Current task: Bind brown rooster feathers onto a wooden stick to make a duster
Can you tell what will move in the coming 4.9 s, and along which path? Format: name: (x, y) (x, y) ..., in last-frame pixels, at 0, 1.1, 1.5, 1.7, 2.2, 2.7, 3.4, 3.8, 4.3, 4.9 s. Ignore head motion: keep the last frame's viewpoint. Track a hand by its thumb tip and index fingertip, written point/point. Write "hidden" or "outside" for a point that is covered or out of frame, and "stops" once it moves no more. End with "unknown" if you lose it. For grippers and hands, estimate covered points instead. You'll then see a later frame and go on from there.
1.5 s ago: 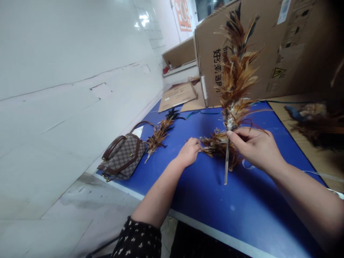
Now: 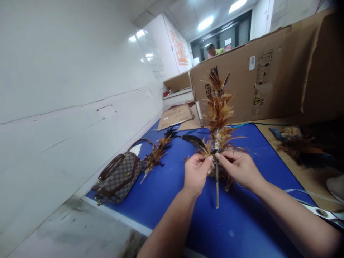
feather duster on wooden stick: (218, 130) (211, 136) (210, 137) (211, 137) (207, 138) (206, 137) (204, 139) (208, 139) stops
black and brown feather tuft: (202, 147) (202, 148) (202, 150) (201, 151) (202, 153) (201, 154) (200, 154) (200, 154) (199, 156) (200, 158)
left hand: (213, 157)/(209, 161) (213, 160)/(209, 160) (213, 159)/(212, 161) (217, 166)/(213, 164) (214, 166)/(211, 169) (212, 167)/(209, 171) (211, 170)/(208, 173) (211, 172)/(208, 175) (211, 172)/(207, 174) (210, 171)/(209, 176)
right hand: (217, 156)/(217, 165) (213, 163)/(211, 168) (213, 163)/(211, 169) (212, 162)/(214, 170) (211, 162)/(215, 172) (211, 163)/(215, 174) (210, 165)/(212, 174) (209, 167)/(212, 178) stops

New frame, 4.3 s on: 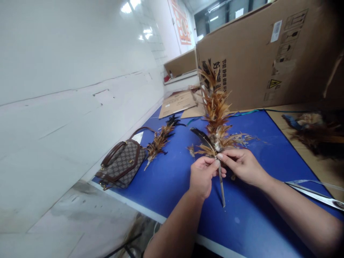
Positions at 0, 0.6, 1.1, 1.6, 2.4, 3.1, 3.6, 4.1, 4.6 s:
feather duster on wooden stick: (217, 128) (217, 128) (218, 126) (217, 127) (219, 124) (222, 121) (222, 120) (220, 119) (215, 120)
black and brown feather tuft: (206, 145) (208, 147) (205, 145) (205, 145) (205, 144) (210, 141) (215, 141) (216, 142) (224, 140)
left hand: (220, 162)/(215, 163) (219, 161)/(217, 166) (219, 160)/(215, 166) (219, 161)/(215, 163) (221, 161)/(216, 165) (218, 160)/(220, 160) (216, 161)/(222, 167) (216, 162)/(221, 167) (217, 164)/(221, 164)

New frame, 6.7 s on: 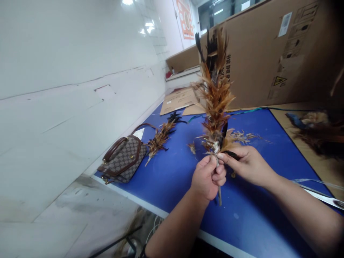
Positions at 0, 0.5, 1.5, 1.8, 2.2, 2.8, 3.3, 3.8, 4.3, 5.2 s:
feather duster on wooden stick: (217, 116) (220, 115) (224, 124) (224, 128) (228, 127) (225, 120) (225, 118) (230, 114) (230, 115) (231, 109)
black and brown feather tuft: (226, 139) (225, 140) (227, 140) (227, 141) (230, 141) (232, 136) (232, 135) (236, 134) (235, 135) (235, 137)
left hand: (216, 155)/(220, 163) (214, 157)/(217, 168) (221, 159)/(216, 156) (225, 162)/(225, 163) (224, 163)/(227, 161) (221, 159)/(224, 159) (220, 159)/(224, 158) (224, 162)/(226, 155) (219, 162)/(224, 156) (214, 161)/(217, 154)
right hand: (218, 157)/(220, 167) (218, 156)/(223, 170) (221, 156)/(227, 169) (221, 158)/(232, 169) (218, 159)/(231, 167) (217, 153)/(225, 166) (217, 153)/(226, 168) (221, 150)/(229, 165) (217, 152)/(225, 167) (217, 158)/(217, 160)

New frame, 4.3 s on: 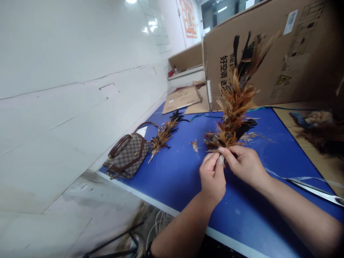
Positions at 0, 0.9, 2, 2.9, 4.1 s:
feather duster on wooden stick: (233, 113) (234, 107) (226, 109) (226, 119) (237, 110)
left hand: (221, 159)/(227, 153) (217, 158)/(220, 152) (216, 154)/(216, 158) (218, 156)/(218, 159) (231, 139)/(234, 146)
right hand: (220, 149)/(227, 164) (220, 155)/(219, 157) (219, 154)/(222, 163) (220, 155)/(223, 166) (231, 138)/(233, 145)

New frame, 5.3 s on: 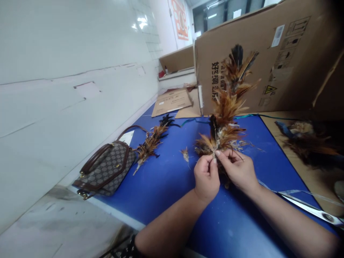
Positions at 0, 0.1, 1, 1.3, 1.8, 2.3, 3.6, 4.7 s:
feather duster on wooden stick: (226, 119) (226, 119) (223, 121) (221, 119) (222, 122) (222, 122) (215, 120) (221, 129)
right hand: (217, 153)/(221, 160) (217, 153)/(220, 160) (216, 155)/(217, 164) (217, 155)/(218, 166) (216, 156)/(218, 167) (214, 157)/(217, 166) (221, 154)/(225, 163) unknown

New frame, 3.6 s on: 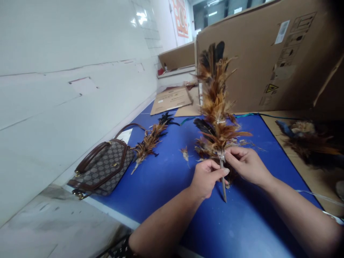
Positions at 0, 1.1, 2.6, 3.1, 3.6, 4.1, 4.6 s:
feather duster on wooden stick: (217, 118) (222, 128) (233, 118) (230, 116) (265, 87) (273, 85) (230, 116)
left hand: (230, 170)/(219, 171) (228, 166)/(231, 175) (230, 171)/(229, 174) (231, 170)/(221, 174) (212, 158)/(210, 163) (226, 181)/(224, 183) (218, 158)/(216, 162)

